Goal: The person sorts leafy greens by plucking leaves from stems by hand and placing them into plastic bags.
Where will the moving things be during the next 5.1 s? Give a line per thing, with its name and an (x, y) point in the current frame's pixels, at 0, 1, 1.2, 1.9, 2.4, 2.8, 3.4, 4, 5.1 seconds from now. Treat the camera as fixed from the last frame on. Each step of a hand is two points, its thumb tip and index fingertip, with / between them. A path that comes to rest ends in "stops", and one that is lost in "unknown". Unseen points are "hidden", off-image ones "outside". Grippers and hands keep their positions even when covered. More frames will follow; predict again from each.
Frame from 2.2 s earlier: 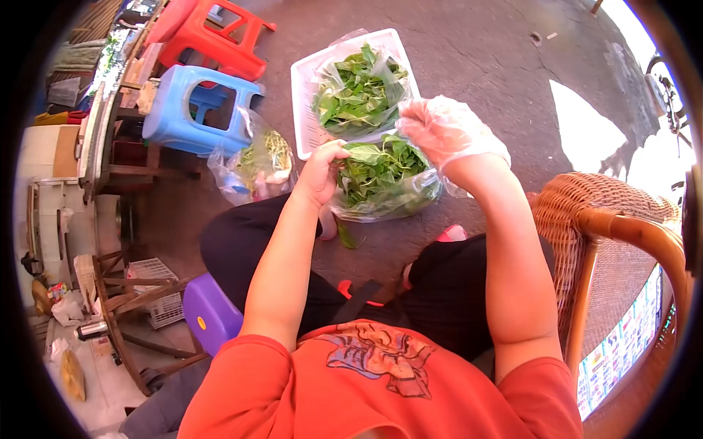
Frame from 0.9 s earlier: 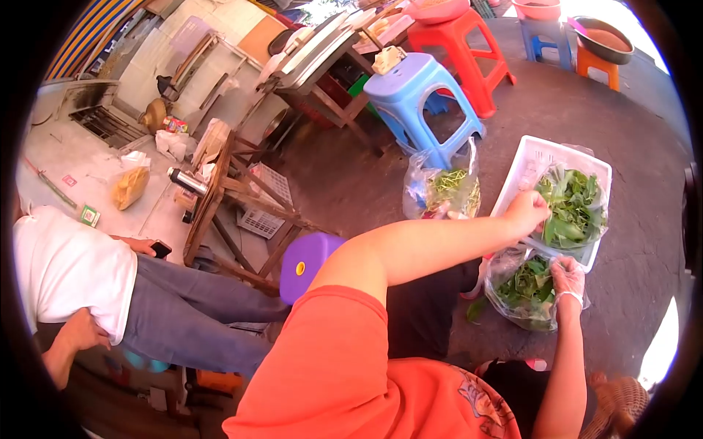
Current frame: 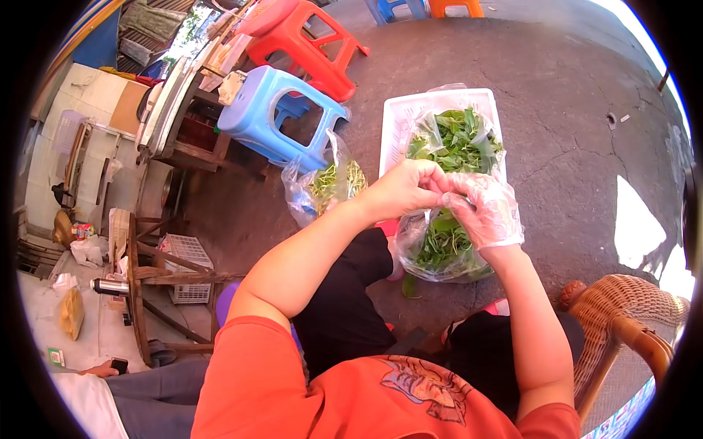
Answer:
bunch of green leaves: hidden hidden (515, 185) (504, 208) (489, 205) (476, 202) (521, 182) (519, 188) hidden
left hand: (445, 200)/(448, 191) (446, 215)/(454, 202) (442, 219)/(448, 208) (461, 238)/(457, 240) (443, 220)/(440, 220) (319, 146)/(315, 141) (437, 231)/(440, 224) (466, 203)/(468, 204) (459, 201)/(455, 211)
right hand: (454, 202)/(455, 188) (455, 203)/(466, 207) (530, 160)/(524, 168) (492, 172)/(492, 166) (450, 222)/(454, 221) (488, 182)/(486, 183) (535, 162)/(530, 167) (534, 156)/(528, 159) (487, 185)/(486, 192)

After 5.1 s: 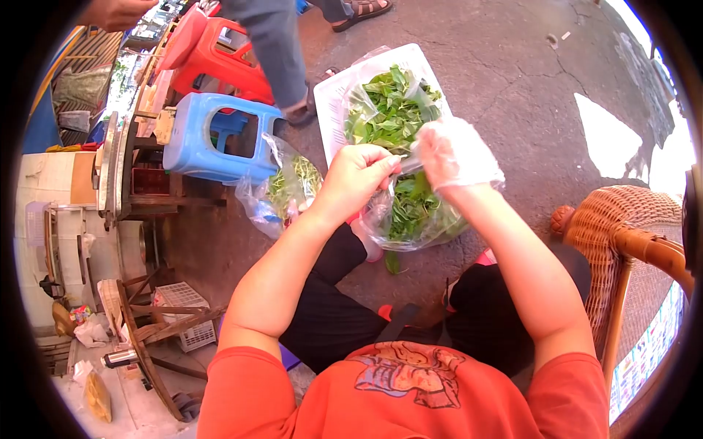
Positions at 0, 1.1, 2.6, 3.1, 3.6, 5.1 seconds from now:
bunch of green leaves: hidden (447, 144) (404, 201) (433, 157) (450, 151) (433, 137)
left hand: (398, 160)/(398, 172) (399, 202)/(388, 193) (379, 167)/(380, 173) (374, 158)/(379, 164) (275, 168)/(270, 164) (277, 165)/(273, 171)
right hand: (425, 134)/(429, 142) (448, 108)/(443, 111) (389, 171)/(388, 177) (435, 134)/(426, 140) (451, 112)/(440, 121) (438, 122)/(438, 123)

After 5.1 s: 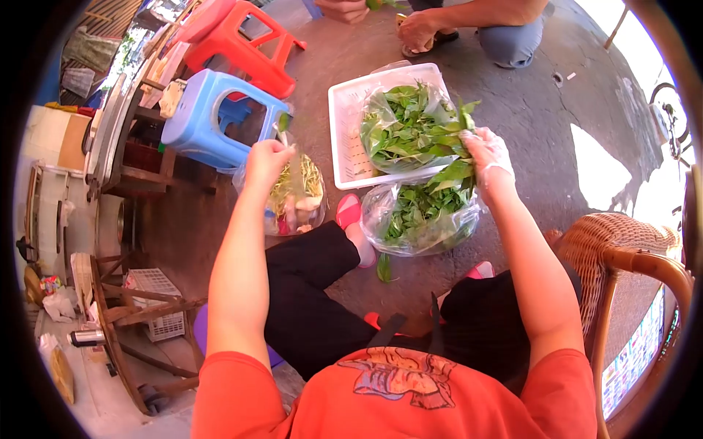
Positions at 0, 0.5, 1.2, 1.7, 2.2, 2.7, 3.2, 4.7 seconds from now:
clear plastic bag of plucked leaves: (409, 126) (409, 126) (409, 126) (409, 126) (401, 129) (400, 127) (391, 128) (401, 128)
bunch of green leaves: (456, 148) (450, 159) (402, 182) (456, 133) hidden hidden hidden hidden
left hand: (293, 153)/(287, 159) (274, 158)/(274, 164) (393, 199)/(388, 205) (283, 161)/(283, 154) (362, 158)/(358, 142) (368, 162)/(373, 145) (375, 160)/(378, 154) (388, 215)/(382, 212)
right hand: (463, 135)/(461, 136) (453, 144)/(454, 148) (410, 201)/(411, 196) (456, 116)/(456, 114) (401, 143)/(411, 130) (387, 110)/(397, 98) (400, 87)/(406, 90) (432, 249)/(450, 224)

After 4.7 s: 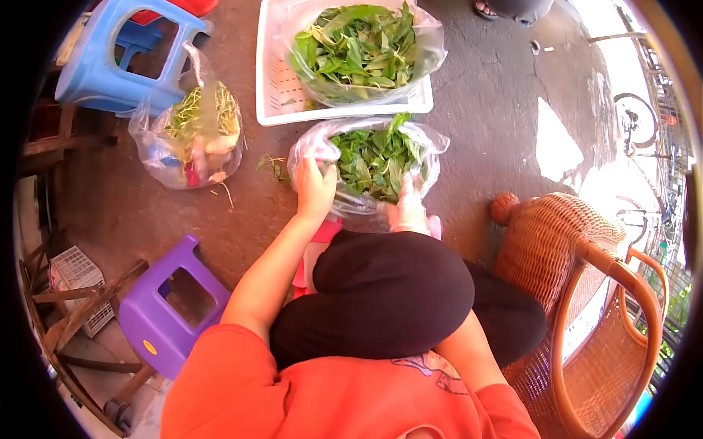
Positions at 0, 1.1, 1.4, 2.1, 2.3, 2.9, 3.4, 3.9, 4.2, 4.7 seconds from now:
clear plastic bag of leafy stalks: (368, 165) (381, 175) stops
bunch of green leafy sprigs: hidden (389, 159) (397, 156) (376, 172) (374, 171) (353, 200) (359, 204) (370, 194) (367, 198) (349, 197)
left hand: (331, 164)/(323, 160) (365, 197)/(366, 191) (338, 199)/(341, 185) (372, 165)/(368, 165) (369, 170)/(364, 171) (353, 179)/(355, 180) (355, 168)/(356, 168) (352, 161)/(349, 163) (349, 153)/(344, 157) (276, 125)/(277, 130)
right hand: (386, 208)/(408, 179) (414, 155)/(410, 159) (418, 163)/(412, 166) (386, 159)/(385, 160) (385, 160)/(385, 163) (367, 171)/(368, 172) (362, 164)/(363, 172) (389, 155)/(394, 160) (360, 168)/(359, 173) (353, 180)/(354, 183)

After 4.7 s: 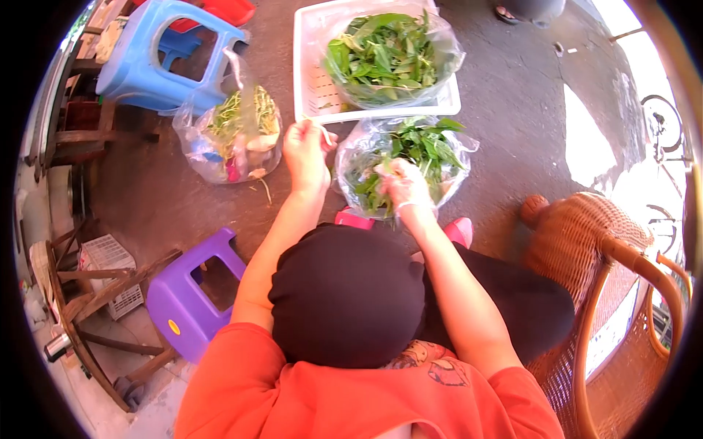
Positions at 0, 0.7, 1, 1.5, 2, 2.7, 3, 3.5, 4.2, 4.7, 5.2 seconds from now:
bunch of green leafy sprigs: (379, 189) (478, 155) (468, 160) (421, 157) (463, 161) (412, 180) (400, 193) (418, 195) (433, 167) (458, 172) (439, 168)
left hand: (311, 120)/(312, 124) (393, 141)/(390, 135) (419, 159)/(412, 159) (386, 151)/(396, 154) (401, 175)/(399, 166) (390, 184)/(384, 175) (369, 167)/(372, 154) (383, 166)/(377, 161) (203, 100)/(199, 99) (391, 180)/(402, 174) (397, 150)/(396, 148)
right hand: (383, 173)/(383, 176) (495, 134)/(489, 138) (489, 135)/(479, 140) (423, 140)/(413, 144) (477, 134)/(467, 141) (416, 157)/(411, 155) (405, 171)/(394, 166) (406, 168)/(397, 175) (446, 145)/(444, 145) (470, 142)/(469, 146) (438, 137)/(437, 138)

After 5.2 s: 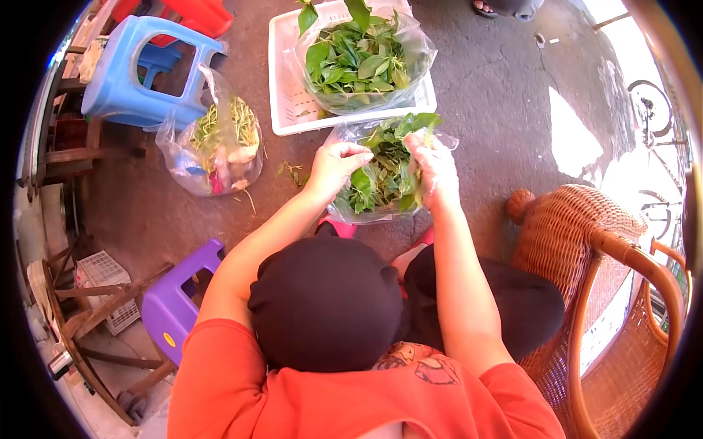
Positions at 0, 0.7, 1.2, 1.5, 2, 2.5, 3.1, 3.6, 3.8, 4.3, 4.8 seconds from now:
bunch of green leafy sprigs: (413, 170) (382, 175) (394, 176) (408, 167) (412, 174) (395, 179) (392, 160) (366, 157) (365, 158) (376, 148) (414, 142)
left hand: (370, 155)/(370, 153) (365, 151)/(375, 145) (262, 114)/(266, 110) (228, 130)/(222, 126) (381, 143)/(380, 144) (380, 181)/(378, 178) (354, 145)/(355, 134) (355, 158)/(364, 146) (352, 155)/(357, 145) (357, 151)/(351, 142) (361, 155)/(358, 156)
right hand: (410, 139)/(410, 140) (372, 160)/(365, 151) (399, 152)/(393, 154) (420, 145)/(417, 144) (408, 151)/(407, 154) (381, 165)/(380, 171) (385, 162)/(384, 153) (369, 171)/(371, 158) (382, 156)/(379, 151) (373, 160)/(372, 155) (407, 142)/(407, 133)

